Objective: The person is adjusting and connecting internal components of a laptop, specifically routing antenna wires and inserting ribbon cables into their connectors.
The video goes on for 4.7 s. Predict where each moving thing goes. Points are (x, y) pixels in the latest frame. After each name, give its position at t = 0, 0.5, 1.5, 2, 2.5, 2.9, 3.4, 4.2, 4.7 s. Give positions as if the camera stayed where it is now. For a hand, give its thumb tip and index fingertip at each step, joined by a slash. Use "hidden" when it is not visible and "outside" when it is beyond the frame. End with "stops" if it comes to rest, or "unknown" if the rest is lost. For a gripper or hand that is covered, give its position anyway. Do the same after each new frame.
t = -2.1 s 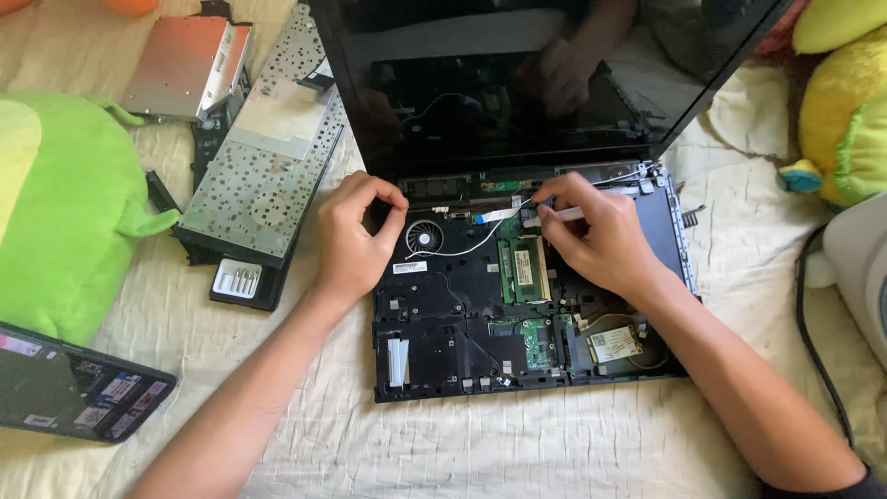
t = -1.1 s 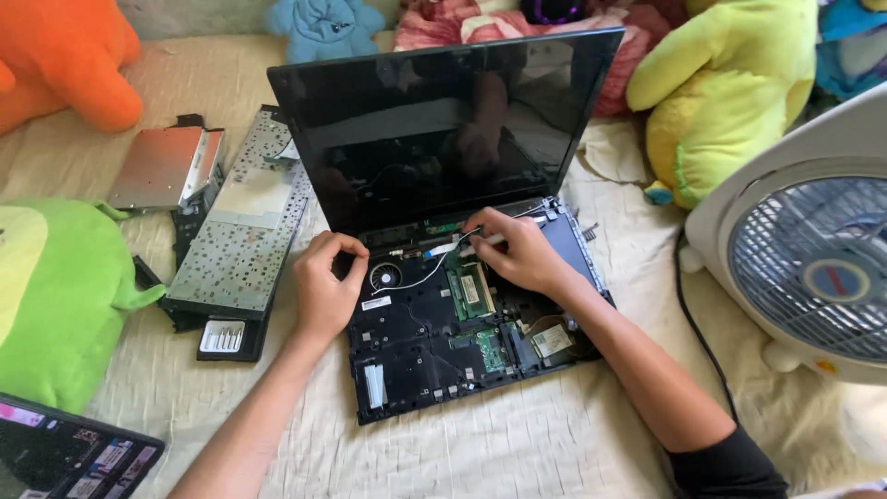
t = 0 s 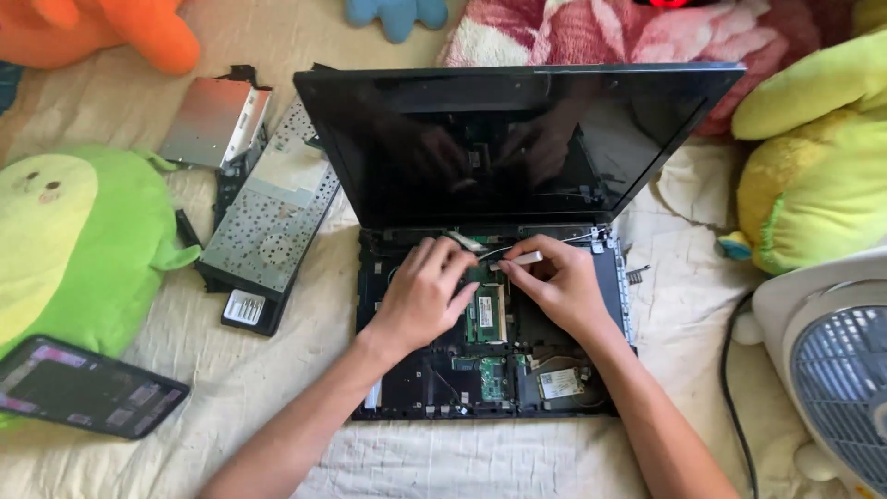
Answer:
white precision screwdriver: (520, 261) (519, 261) (515, 258) (516, 260) (516, 252) (513, 253) (482, 296) (385, 315) hidden
thin white antenna wire: (496, 251) (494, 252) (477, 247) (476, 251) (474, 252) (471, 249) (472, 247) (461, 249) (462, 251)
left hand: (474, 285)/(472, 263) (457, 262)/(460, 278) (435, 249)/(435, 284) (437, 251)/(418, 290) (439, 251)/(416, 286) (423, 243)/(399, 269) (418, 238)/(394, 266) (411, 236)/(390, 262) (411, 236)/(391, 262)
right hand: (505, 269)/(505, 260) (501, 264)/(507, 258) (502, 257)/(504, 256) (502, 260)/(503, 262) (501, 244)/(510, 253) (496, 247)/(509, 255) (474, 307)/(464, 306) (374, 324)/(392, 317) (372, 322)/(393, 322)

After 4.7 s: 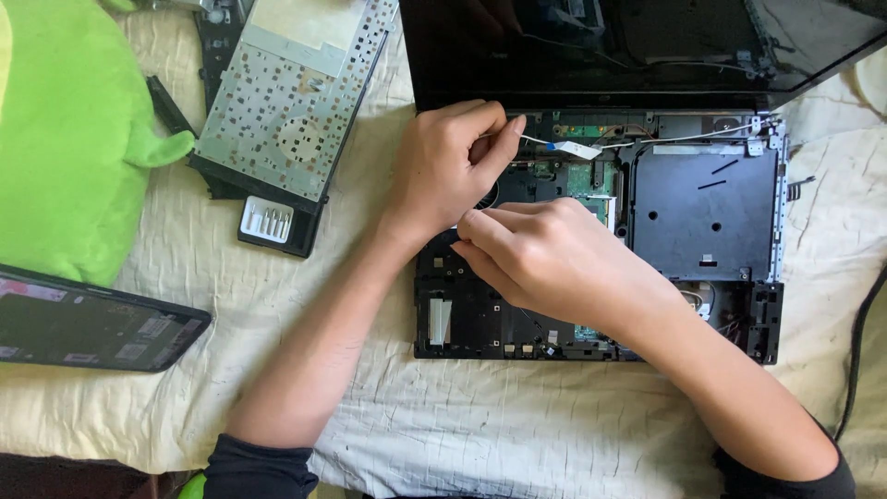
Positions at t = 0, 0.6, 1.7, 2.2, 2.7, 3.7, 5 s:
right hand: (459, 244)/(489, 246) (450, 261)/(463, 259) (437, 263)/(460, 256) (424, 260)/(468, 265) (489, 238)/(448, 219) (492, 250)/(480, 251) (461, 260)/(473, 268)

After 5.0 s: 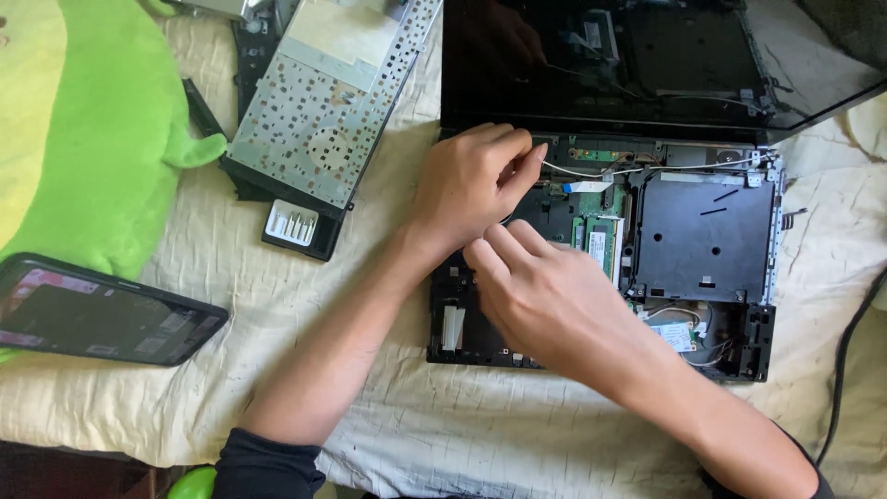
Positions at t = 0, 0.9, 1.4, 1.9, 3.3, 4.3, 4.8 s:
thin white antenna wire: (607, 175) (607, 171) (607, 172) (600, 202) stops
left hand: (547, 148)/(517, 174) (546, 148)/(519, 175) (543, 149)/(514, 178) (461, 210)/(480, 219) (473, 274)/(501, 270) (493, 277)/(500, 261) (477, 267)/(495, 266)
right hand: (483, 271)/(493, 278) (507, 266)/(508, 282) (514, 274)/(497, 278) (511, 268)/(506, 276) (524, 271)/(508, 273) (485, 262)/(499, 248) (506, 275)/(492, 270)

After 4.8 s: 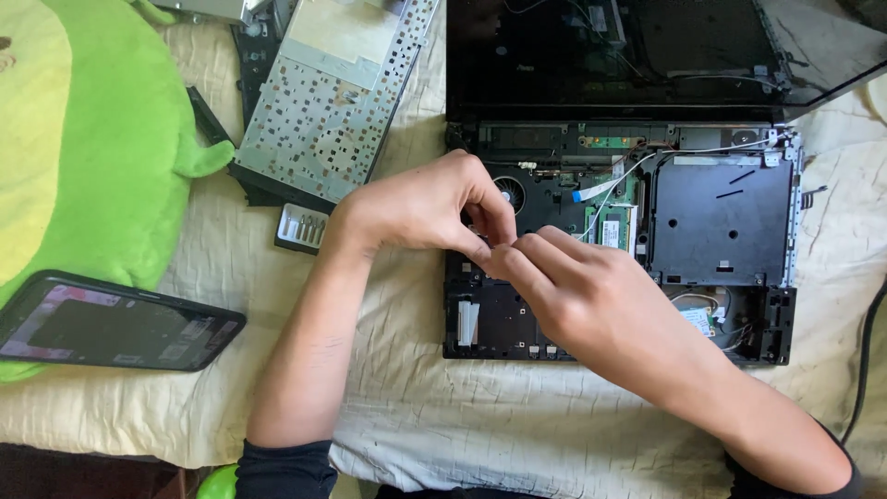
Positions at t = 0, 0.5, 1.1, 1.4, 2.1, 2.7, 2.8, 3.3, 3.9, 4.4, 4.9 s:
left hand: (491, 263)/(509, 261) (487, 265)/(511, 254) (499, 267)/(510, 255) (508, 294)/(511, 290) (503, 300)/(509, 293) (478, 283)/(487, 290) (484, 291)/(497, 297) (492, 292)/(489, 299) (480, 279)/(496, 282) (489, 299)/(508, 297) (476, 282)/(489, 285)
right hand: (520, 270)/(507, 266) (533, 264)/(501, 251) (498, 245)/(508, 253) (526, 282)/(525, 286) (510, 290)/(524, 289) (474, 303)/(496, 283) (511, 295)/(478, 274) (519, 291)/(508, 286) (460, 296)/(536, 305) (512, 298)/(503, 301) (462, 294)/(518, 307)

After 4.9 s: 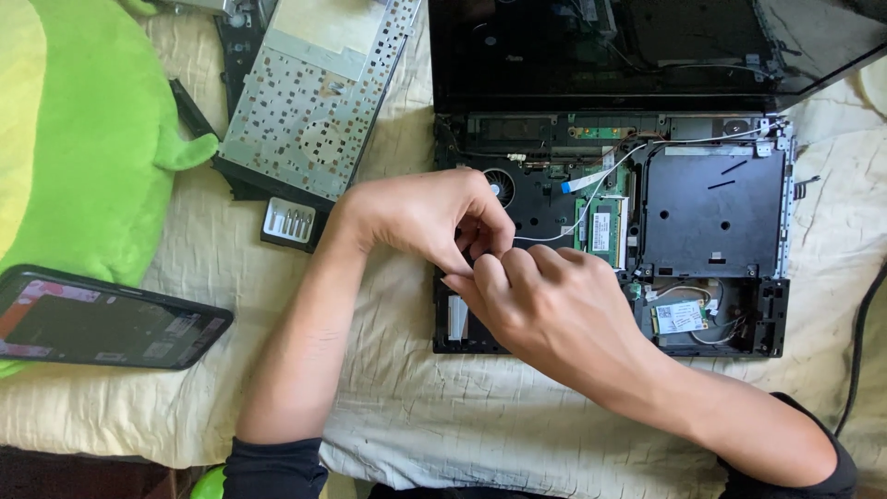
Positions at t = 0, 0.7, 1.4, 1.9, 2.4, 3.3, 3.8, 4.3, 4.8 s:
left hand: (466, 274)/(479, 276) (475, 277)/(491, 282) (465, 271)/(490, 285) (474, 291)/(501, 284) (468, 285)/(496, 292) (487, 288)/(479, 287) (481, 286)/(500, 292) (478, 281)/(505, 285) (472, 272)/(496, 283)
right hand: (451, 285)/(509, 297) (504, 278)/(502, 293) (455, 309)/(482, 269) (451, 299)/(501, 319) (448, 292)/(483, 285) (518, 279)/(498, 282) (509, 286)/(479, 273) (508, 285)/(469, 262) (468, 273)/(498, 304)

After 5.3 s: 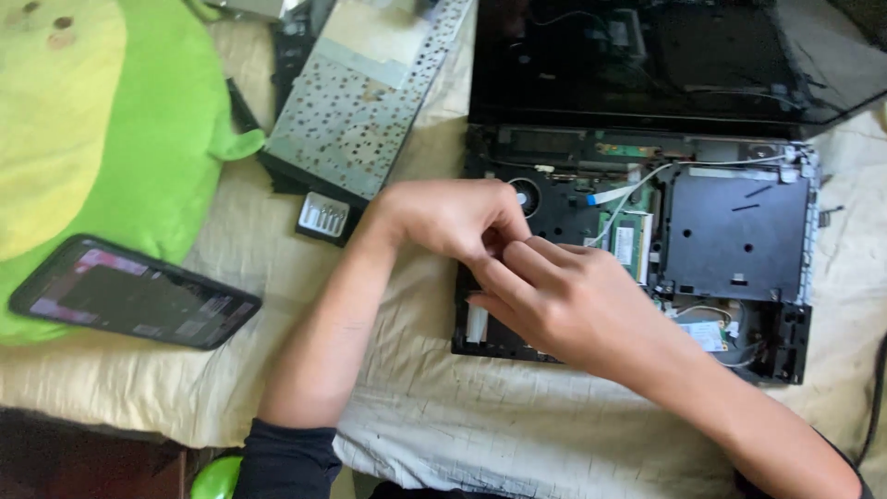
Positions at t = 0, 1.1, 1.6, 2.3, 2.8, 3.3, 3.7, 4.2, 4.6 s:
left hand: (494, 276)/(485, 270) (494, 289)/(510, 285) (492, 279)/(502, 277) (508, 295)/(526, 278) (535, 287)/(550, 276) (541, 272)/(555, 269) (548, 264)/(556, 261) (552, 288)/(567, 271) (563, 293)/(570, 284)
right hand: (479, 295)/(489, 271) (543, 305)/(499, 297) (538, 290)/(510, 296) (529, 277)/(520, 279) (573, 283)/(590, 289) (568, 283)/(587, 292) (558, 290)/(597, 303) (536, 283)/(587, 270) (576, 283)/(603, 272)

